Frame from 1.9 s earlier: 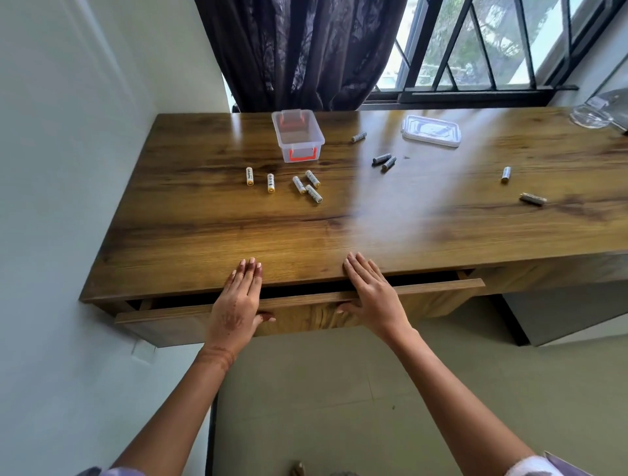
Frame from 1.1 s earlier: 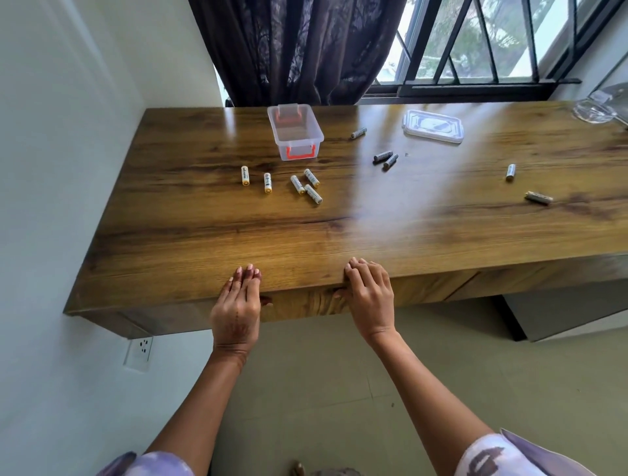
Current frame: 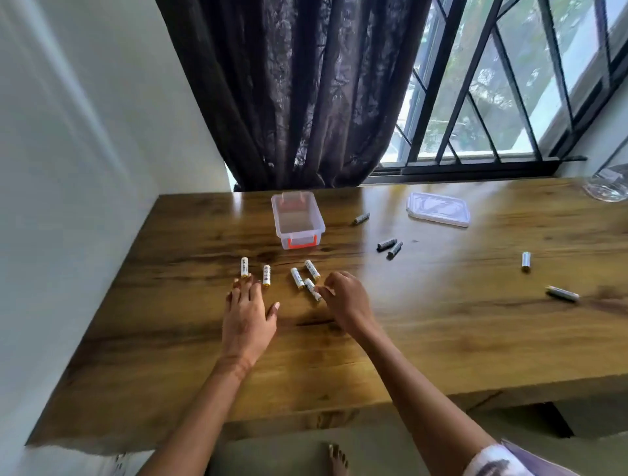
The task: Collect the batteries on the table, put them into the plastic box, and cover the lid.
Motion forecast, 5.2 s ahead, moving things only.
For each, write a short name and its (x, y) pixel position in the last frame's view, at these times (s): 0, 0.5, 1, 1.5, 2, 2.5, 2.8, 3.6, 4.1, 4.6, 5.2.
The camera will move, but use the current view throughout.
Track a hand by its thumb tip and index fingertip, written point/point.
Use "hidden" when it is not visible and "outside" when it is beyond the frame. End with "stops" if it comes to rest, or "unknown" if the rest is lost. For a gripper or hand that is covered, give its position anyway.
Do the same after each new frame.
white AA battery: (244, 267) (244, 267) (247, 263) (250, 258) (254, 254) (267, 217) (296, 212) (299, 216) stops
white AA battery: (266, 276) (266, 276) (265, 269) (261, 262) (257, 256) (270, 218) (298, 213) (296, 228) stops
white AA battery: (297, 278) (297, 278) (297, 278) (297, 278) (297, 278) (297, 278) (297, 278) (297, 278) (290, 258) (292, 224) hidden
white AA battery: (312, 269) (312, 269) (309, 264) (312, 243) (297, 230) hidden hidden (300, 233) stops
white AA battery: (312, 290) (314, 276) (312, 267) (315, 245) (293, 233) hidden hidden hidden hidden hidden hidden
left hand: (275, 304)/(257, 282) (269, 271)/(252, 259) (266, 268)/(258, 262) (263, 260)/(266, 257) (255, 252)/(256, 256) (275, 213)/(275, 213) (299, 212)/(299, 207) (285, 214)/(283, 206) (271, 235)/(268, 228) (269, 233)/(268, 229) (332, 217)/(332, 215)
right hand: (315, 284)/(326, 285) (313, 273)/(322, 280) (312, 266)/(318, 264) (305, 242)/(307, 241) (302, 227)/(294, 224) (300, 214)/(297, 213) (315, 209)/(309, 207) (303, 251)/(300, 249) (288, 263)/(287, 259) (294, 216)/(293, 218) (377, 223)/(382, 226)

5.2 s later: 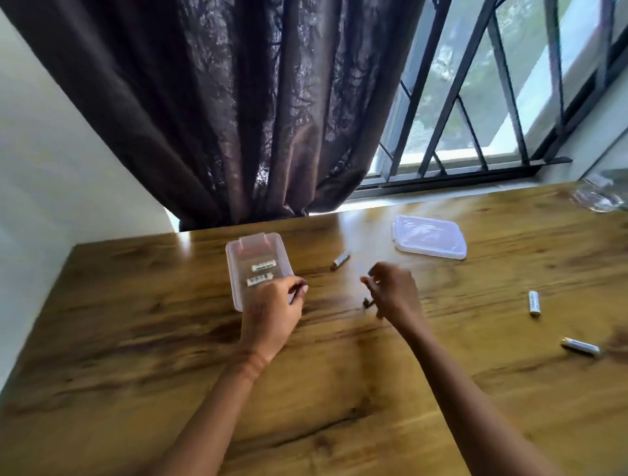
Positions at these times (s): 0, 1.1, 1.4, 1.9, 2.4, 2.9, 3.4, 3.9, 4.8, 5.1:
white AA battery: (341, 260) (347, 265) (326, 257) (260, 277) (254, 274) (254, 274) hidden hidden hidden hidden
white AA battery: (369, 301) (368, 290) (364, 273) (319, 263) (275, 260) (250, 267) (254, 265) hidden hidden hidden
white AA battery: hidden (376, 289) (371, 272) (326, 261) (277, 258) (251, 262) (253, 256) (260, 260) hidden hidden
left hand: (305, 284)/(305, 278) (344, 265)/(341, 264) (316, 257)/(318, 246) (251, 274)/(252, 263) (239, 276)/(235, 258) (222, 301)/(223, 283) (233, 300)/(233, 283) (297, 300)/(300, 286) (545, 324)/(547, 312) (548, 318)/(538, 307)
right hand: (363, 276)/(369, 277) (368, 292)/(369, 288) (363, 277)/(364, 271) (319, 268)/(317, 256) (277, 263)/(265, 254) (256, 261)/(243, 253) (260, 248)/(248, 245) (324, 275)/(319, 277) (592, 346)/(584, 321) (580, 349)/(569, 342)

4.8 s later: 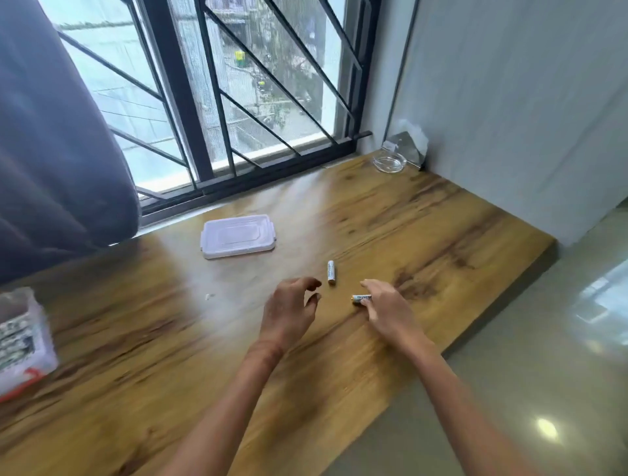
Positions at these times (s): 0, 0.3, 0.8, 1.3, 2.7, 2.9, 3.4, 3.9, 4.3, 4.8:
clear plastic box with red latches: (18, 343) (18, 343) (18, 343) (18, 343) (18, 343) (18, 343) (20, 347) (129, 356) (169, 356) (162, 360)
white AA battery: (331, 272) (331, 272) (334, 270) (248, 278) hidden hidden hidden hidden hidden hidden
white AA battery: (362, 298) (361, 300) (375, 290) (273, 284) outside outside hidden hidden hidden hidden
left hand: (318, 293)/(321, 281) (328, 285)/(325, 275) (336, 268)/(327, 275) (254, 281)/(255, 295) outside outside outside (23, 401)/(29, 408) (83, 382)/(86, 391) (89, 381)/(83, 387)
right hand: (368, 296)/(363, 276) (364, 301)/(358, 298) (371, 291)/(372, 284) (268, 288)/(269, 283) outside outside (40, 341)/(41, 342) (164, 322)/(146, 325) (182, 317)/(176, 311) (244, 254)/(239, 250)

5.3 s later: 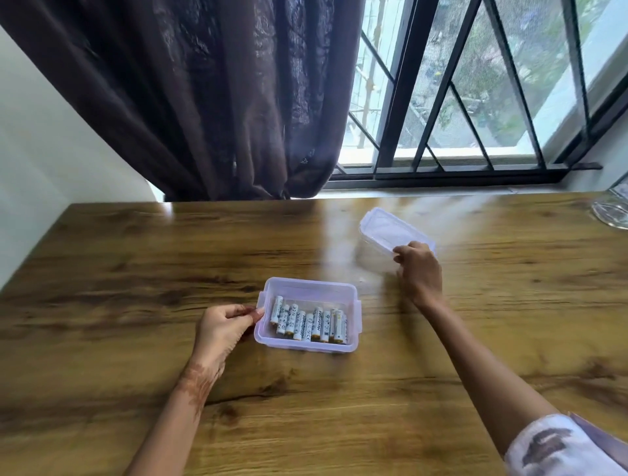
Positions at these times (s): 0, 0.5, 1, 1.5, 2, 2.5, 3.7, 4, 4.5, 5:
translucent plastic lid: (396, 234) (316, 288) (308, 308) (307, 308) (307, 309) (304, 310) (307, 309) stops
left hand: (266, 309)/(262, 310) (241, 288)/(256, 310) (266, 300)/(263, 313) (267, 305)/(263, 311) (267, 306)/(262, 308) (263, 307)/(261, 308) (261, 304)/(260, 305) (257, 306)/(268, 312) (257, 305)/(255, 295) (270, 313)/(260, 290)
right hand: (406, 260)/(397, 254) (342, 333)/(321, 314) (324, 348)/(307, 338) (329, 321)/(338, 306) (351, 320)/(364, 314) (369, 338)/(370, 327) (350, 322)/(364, 300) (348, 323)/(364, 302) (351, 323)/(365, 303) (351, 324)/(368, 300)

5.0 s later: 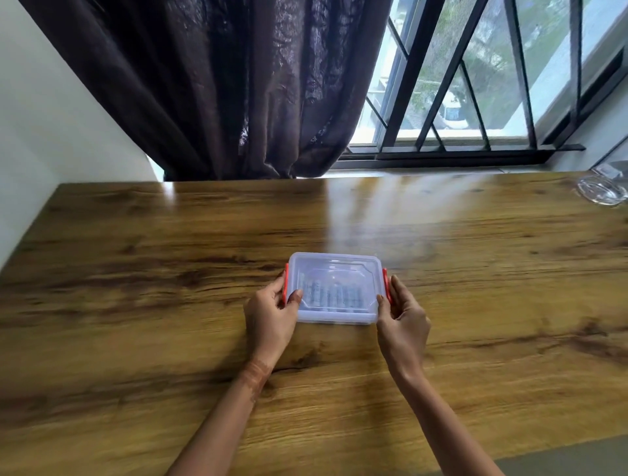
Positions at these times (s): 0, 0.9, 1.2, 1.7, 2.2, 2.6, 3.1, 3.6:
clear plastic box with red latches: (335, 290) (343, 288) (389, 275) (555, 259) outside outside outside outside
translucent plastic lid: (335, 286) (343, 282) (389, 269) (558, 253) outside outside outside outside
left hand: (299, 289)/(286, 266) (292, 284)/(294, 275) (339, 262)/(350, 262) (508, 232)/(509, 226) outside outside outside outside
right hand: (379, 296)/(393, 273) (383, 294)/(383, 276) (431, 288)/(433, 263) (606, 281)/(613, 264) outside outside outside outside

